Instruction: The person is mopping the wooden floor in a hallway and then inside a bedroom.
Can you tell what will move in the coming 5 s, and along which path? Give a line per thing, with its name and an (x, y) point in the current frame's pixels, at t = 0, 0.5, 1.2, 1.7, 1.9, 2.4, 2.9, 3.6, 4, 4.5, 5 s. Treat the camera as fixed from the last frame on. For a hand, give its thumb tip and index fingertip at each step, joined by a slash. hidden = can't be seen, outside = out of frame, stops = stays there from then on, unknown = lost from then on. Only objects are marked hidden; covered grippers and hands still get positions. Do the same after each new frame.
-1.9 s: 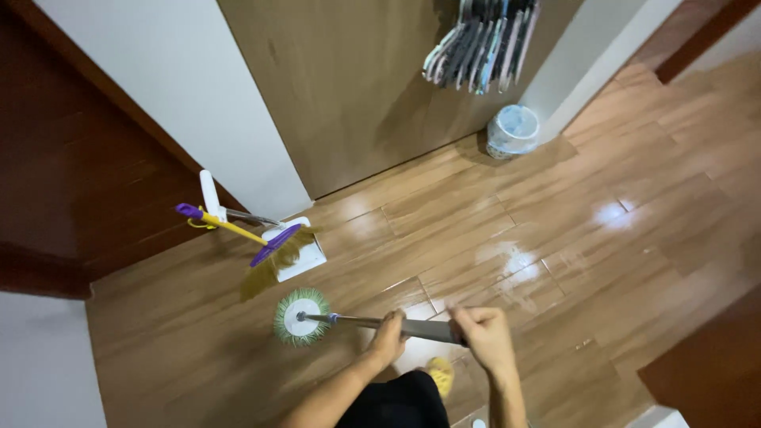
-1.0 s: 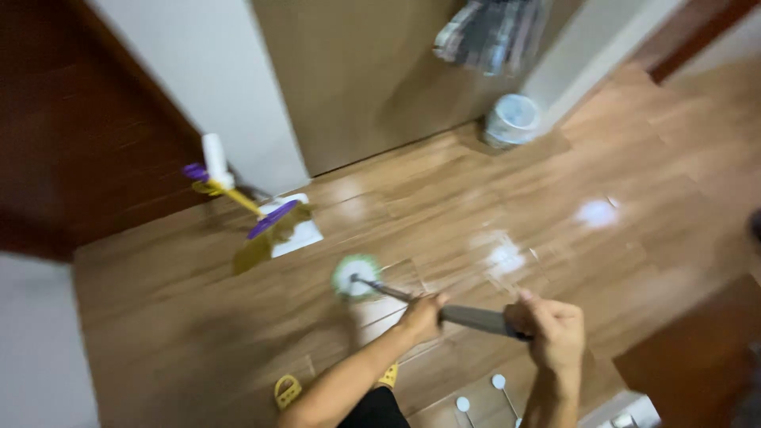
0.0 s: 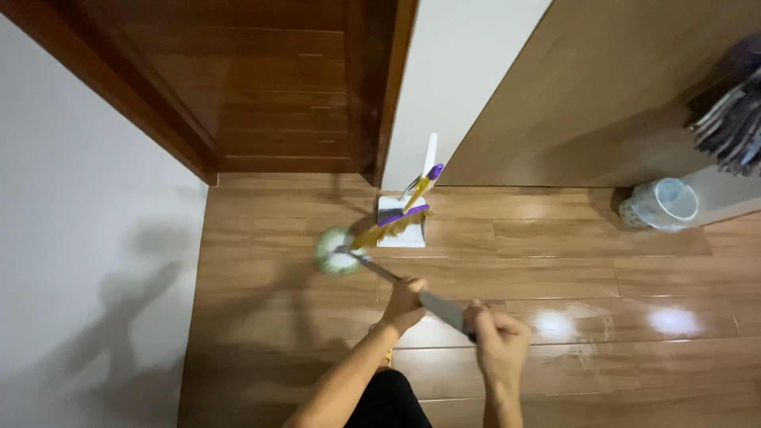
spin mop with round green and white head: (383, 273) (302, 246) (325, 185) (286, 177) (234, 180) (305, 166) (280, 181) (295, 244) (378, 290) (252, 291) (373, 322)
left hand: (425, 300)/(422, 296) (330, 251)/(331, 256) (366, 221)/(364, 217) (334, 203)/(333, 210) (275, 206)/(281, 203) (345, 208)/(344, 205) (324, 207)/(321, 212) (351, 272)/(346, 273) (416, 324)/(424, 316) (288, 317)/(287, 296) (418, 345)/(422, 341)
right hand: (476, 305)/(469, 328) (370, 268)/(368, 276) (394, 199)/(387, 218) (349, 187)/(344, 205) (276, 197)/(272, 208) (351, 189)/(341, 199) (325, 190)/(318, 199) (372, 273)/(366, 291) (491, 327)/(475, 357) (315, 316)/(317, 335) (495, 373)/(487, 395)

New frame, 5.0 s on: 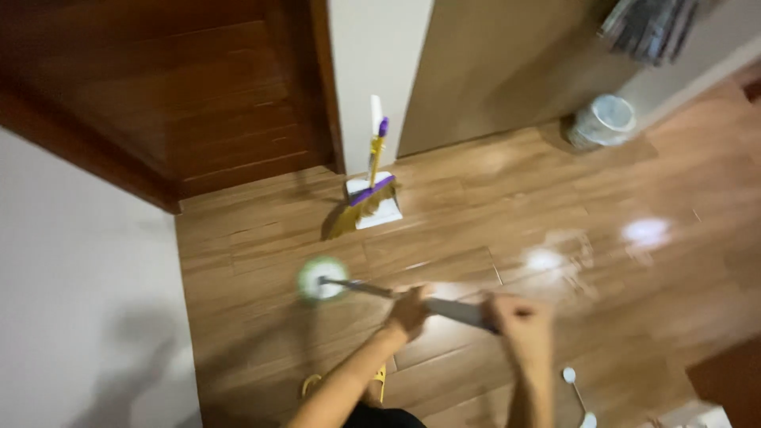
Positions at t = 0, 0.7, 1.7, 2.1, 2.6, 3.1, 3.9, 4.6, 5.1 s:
spin mop with round green and white head: (375, 291) (380, 339) (426, 387) (426, 384) (246, 384) (475, 398) (537, 401) (566, 343) (568, 366)
left hand: (423, 302)/(426, 299) (422, 359)/(424, 349) (462, 411)/(476, 402) (453, 409)/(468, 398) (297, 383)/(299, 375) (490, 426)/(505, 414) outside (439, 392)/(457, 367) (441, 386)/(448, 376)
right hand: (495, 296)/(493, 317) (489, 367)/(476, 390) outside outside (315, 406)/outside outside outside (536, 366)/(526, 383) (527, 401)/(518, 416)

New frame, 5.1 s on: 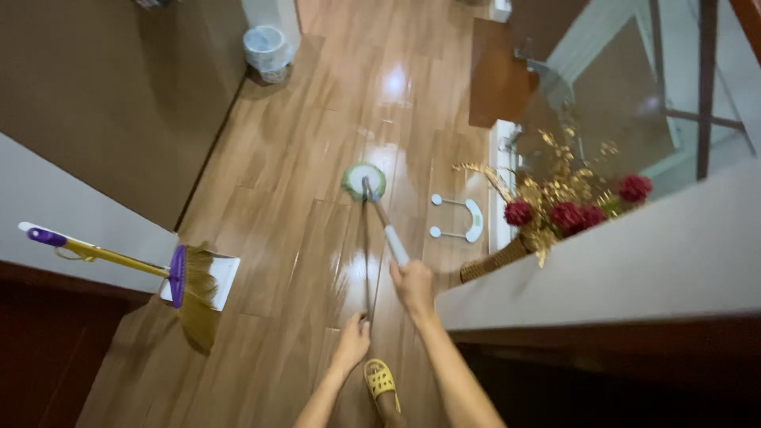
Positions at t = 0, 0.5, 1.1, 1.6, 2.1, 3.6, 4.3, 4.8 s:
spin mop with round green and white head: (382, 216) (388, 293) (405, 200) (425, 370) (428, 265) (383, 383) (508, 372) outside
left hand: (367, 322)/(363, 311) (375, 319)/(385, 321) (354, 321)/(359, 319) outside/(421, 379) (406, 357)/(406, 336) (394, 388)/(394, 366) (506, 379)/(515, 367) outside/(387, 425)
right hand: (391, 263)/(401, 275) (340, 379)/(355, 389) (364, 240)/(384, 252) outside (388, 334)/(404, 339) outside (619, 425)/outside outside

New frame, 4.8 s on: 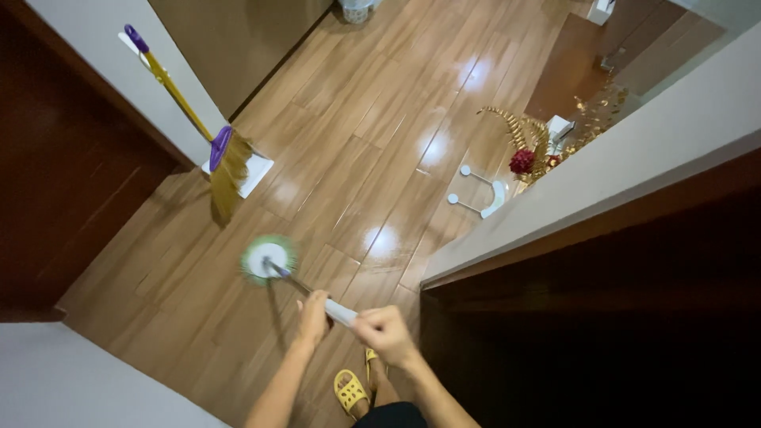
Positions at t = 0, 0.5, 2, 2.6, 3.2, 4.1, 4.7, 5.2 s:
spin mop with round green and white head: (300, 287) (411, 310) (462, 299) (315, 406) (438, 312) (375, 411) outside outside
left hand: (328, 307)/(329, 295) (442, 327)/(451, 323) (484, 300)/(493, 296) (352, 393)/(350, 381) (473, 291)/(474, 292) (407, 362)/(411, 359) (478, 382)/(484, 381) outside
right hand: (352, 325)/(361, 339) (516, 353)/(512, 374) (592, 267)/(596, 301) (397, 394)/(419, 403) (564, 298)/(563, 313) (464, 358)/(485, 373) (617, 424)/outside outside

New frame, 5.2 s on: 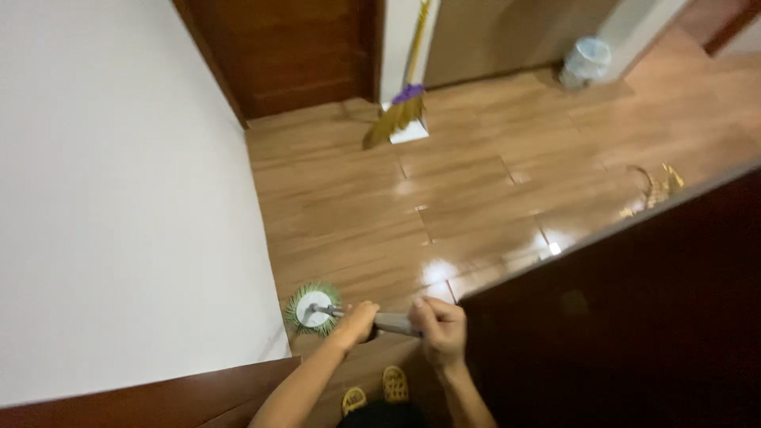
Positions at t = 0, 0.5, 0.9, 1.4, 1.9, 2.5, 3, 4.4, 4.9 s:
spin mop with round green and white head: (339, 313) (316, 326) (323, 369) (300, 381) (301, 367) (373, 320) (479, 281) (354, 310) (354, 312)
left hand: (380, 326)/(376, 323) (369, 284)/(366, 296) (315, 344)/(314, 331) unknown
right hand: (421, 300)/(418, 325) (361, 282)/(362, 304) (325, 296)/(322, 312) (289, 321)/(299, 350) (294, 309)/(311, 335) (441, 316)/(439, 342) (597, 309)/(578, 334) (430, 287)/(427, 320) (426, 288)/(424, 321)

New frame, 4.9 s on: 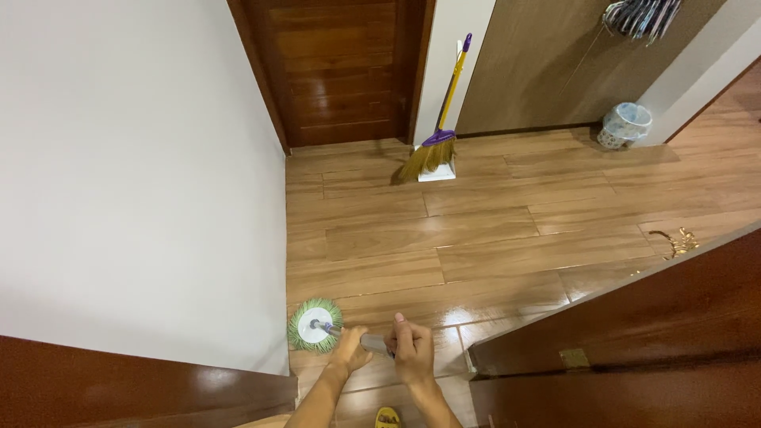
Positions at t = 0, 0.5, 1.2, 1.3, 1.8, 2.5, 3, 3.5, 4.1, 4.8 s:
spin mop with round green and white head: (337, 332) (334, 333) (334, 334) (335, 335) (450, 357) outside outside outside outside outside
left hand: (372, 349)/(370, 337) (371, 349)/(369, 340) (374, 347)/(370, 340) (377, 350)/(374, 342) (488, 386)/(486, 378) outside outside outside outside outside
right hand: (401, 316)/(395, 349) (395, 315)/(391, 349) (393, 316)/(390, 350) (399, 318)/(401, 352) (531, 367)/(521, 390) outside outside outside outside outside

